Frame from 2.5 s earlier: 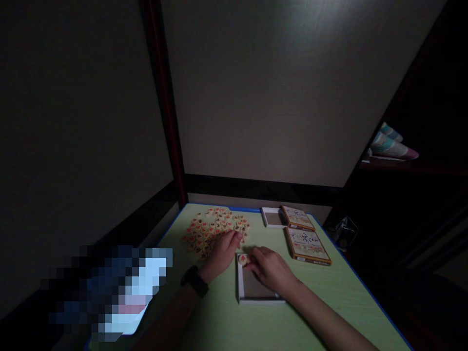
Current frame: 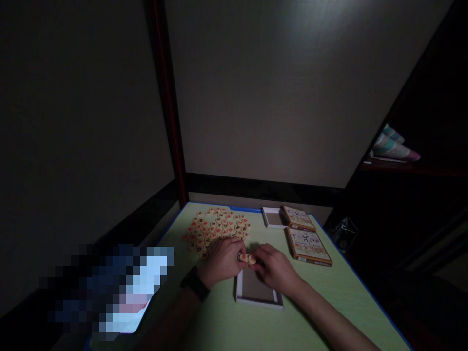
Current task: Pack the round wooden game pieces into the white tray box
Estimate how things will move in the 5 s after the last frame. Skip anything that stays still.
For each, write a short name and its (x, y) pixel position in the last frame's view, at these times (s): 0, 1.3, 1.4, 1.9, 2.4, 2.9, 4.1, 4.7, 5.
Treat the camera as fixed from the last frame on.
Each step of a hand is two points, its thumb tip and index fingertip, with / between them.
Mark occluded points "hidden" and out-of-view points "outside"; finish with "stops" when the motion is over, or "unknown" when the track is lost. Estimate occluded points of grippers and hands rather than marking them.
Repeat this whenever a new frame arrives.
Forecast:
left hand: (243, 262)/(244, 259) (242, 262)/(246, 261) (243, 262)/(246, 260) (240, 258)/(244, 253) (240, 256)/(240, 256) (243, 255)/(242, 255) (239, 250)/(240, 252) (228, 231)/(233, 227) (237, 224)/(242, 229)
right hand: (255, 264)/(252, 263) (256, 264)/(253, 262) (256, 264)/(252, 262) (269, 263)/(257, 249) (246, 221)/(240, 222) (232, 219)/(229, 219) (235, 224)/(229, 227) (238, 221)/(232, 222) (244, 232)/(239, 232)

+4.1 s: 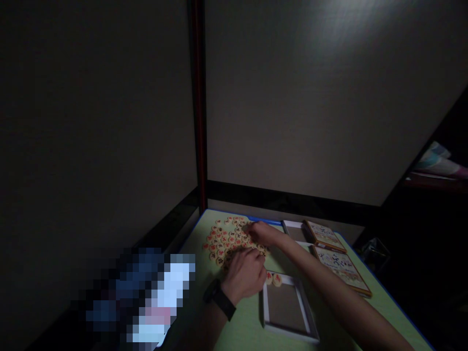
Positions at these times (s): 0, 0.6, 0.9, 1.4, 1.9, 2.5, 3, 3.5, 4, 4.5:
round wooden game piece: hidden hidden (264, 244) (277, 298) (268, 292) (267, 290) (269, 290) hidden hidden hidden
round wooden game piece: hidden hidden hidden (263, 253) (264, 260) (264, 258) (276, 272) (268, 287) stops
left hand: (262, 266)/(262, 268) (249, 244)/(255, 240) (263, 239)/(265, 244) (267, 247)/(262, 258) (268, 254)/(265, 267) (272, 253)/(265, 266) (283, 271)/(276, 265) (267, 254)/(264, 266) (267, 257)/(265, 272) (266, 272)/(267, 273)
right hand: (254, 236)/(247, 239) (258, 233)/(252, 233) (268, 247)/(262, 247) (283, 306)/(277, 302) (272, 300)/(264, 288) (270, 292)/(266, 288) (274, 279)/(271, 268) (269, 295)/(262, 280) (267, 294)/(259, 279) (277, 294)/(273, 288)

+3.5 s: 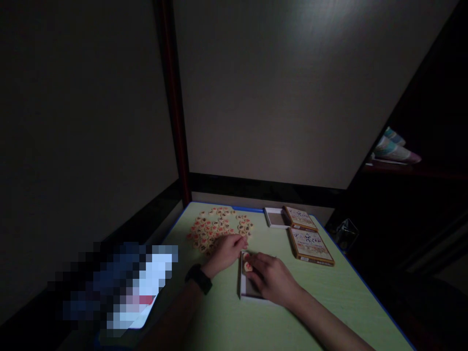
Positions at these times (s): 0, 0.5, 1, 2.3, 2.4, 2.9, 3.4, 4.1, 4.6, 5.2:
left hand: (247, 237)/(245, 249) (247, 240)/(245, 254) (246, 254)/(247, 255) (243, 248)/(243, 260) (244, 248)/(242, 260) (238, 241)/(242, 244) (243, 250)/(245, 248) (242, 253)/(246, 250) (237, 246)/(239, 248) (244, 256)/(241, 265)
right hand: (248, 273)/(243, 262) (247, 273)/(240, 261) (255, 272)/(252, 267) (250, 275)/(247, 269) (250, 275)/(249, 270) (268, 264)/(265, 259) (265, 269)/(259, 263) (269, 270)/(260, 263) (268, 258)/(264, 255) (272, 248)/(267, 248)

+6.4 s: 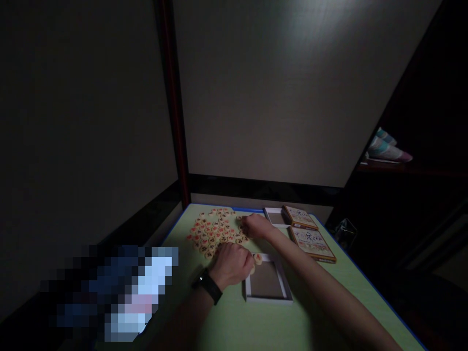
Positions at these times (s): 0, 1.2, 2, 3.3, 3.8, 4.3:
round wooden game piece: (242, 223) (253, 233) (249, 237) hidden hidden hidden
left hand: (249, 255)/(246, 264) (251, 230)/(252, 229) (252, 238)/(251, 233) (241, 241)/(241, 249) (252, 252)/(250, 258) (246, 248)/(245, 251)
right hand: (247, 229)/(245, 227) (256, 238)/(250, 230) (267, 272)/(257, 269) (245, 228)/(237, 227) (251, 232)/(244, 234) (248, 228)/(242, 230)

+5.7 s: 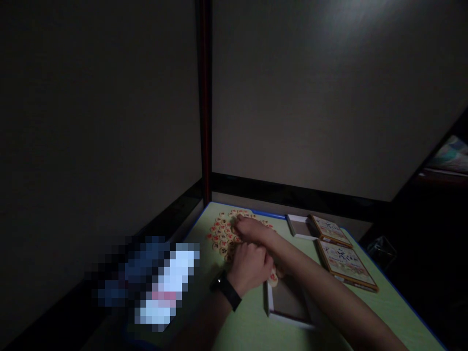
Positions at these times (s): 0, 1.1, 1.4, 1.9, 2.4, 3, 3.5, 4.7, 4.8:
round wooden game piece: hidden (281, 250) (281, 251) (280, 252) (280, 254) (279, 255) (280, 255) (292, 284) (290, 284)
round wooden game piece: (235, 224) (296, 266) (292, 278) (289, 286) (281, 285) (279, 283) (278, 281) hidden hidden
left hand: (266, 253)/(265, 259) (274, 241)/(273, 242) (275, 241)/(272, 244) (275, 243)/(273, 245) (275, 243)/(272, 246) (275, 243)/(273, 247) (277, 244)/(273, 248) (268, 251)/(267, 260) (267, 252)/(268, 260)
right hand: (240, 229)/(237, 229) (295, 277)/(286, 265) (290, 291)/(284, 281) (302, 298)/(284, 283) (291, 295)/(284, 290) (289, 293)/(286, 292) (286, 288)/(285, 289) (288, 288)/(276, 278) (289, 289)/(275, 276)

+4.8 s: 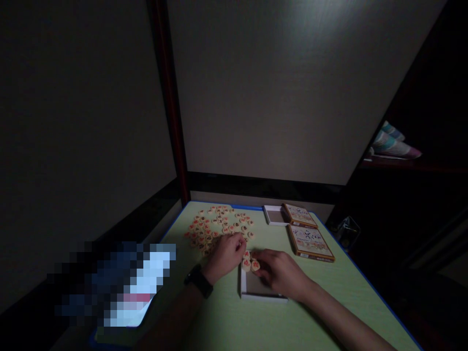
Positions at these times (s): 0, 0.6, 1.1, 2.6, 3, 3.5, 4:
white tray box: (263, 275) (263, 275) (263, 275) (263, 275) (265, 275) (272, 273) (273, 273)
round wooden game piece: (255, 265) (255, 265) (255, 264) (267, 268) stops
left hand: (243, 242)/(243, 250) (246, 247)/(248, 255) (246, 247)/(247, 255) (229, 261)/(229, 273) (239, 266)/(242, 272) (246, 252)/(248, 260) (247, 256)/(251, 258)
right hand: (262, 272)/(250, 263) (262, 272)/(252, 264) (263, 273)/(254, 266) (266, 245)/(264, 248) (266, 247)/(264, 253) (277, 248)/(274, 254) (283, 251)/(278, 258)

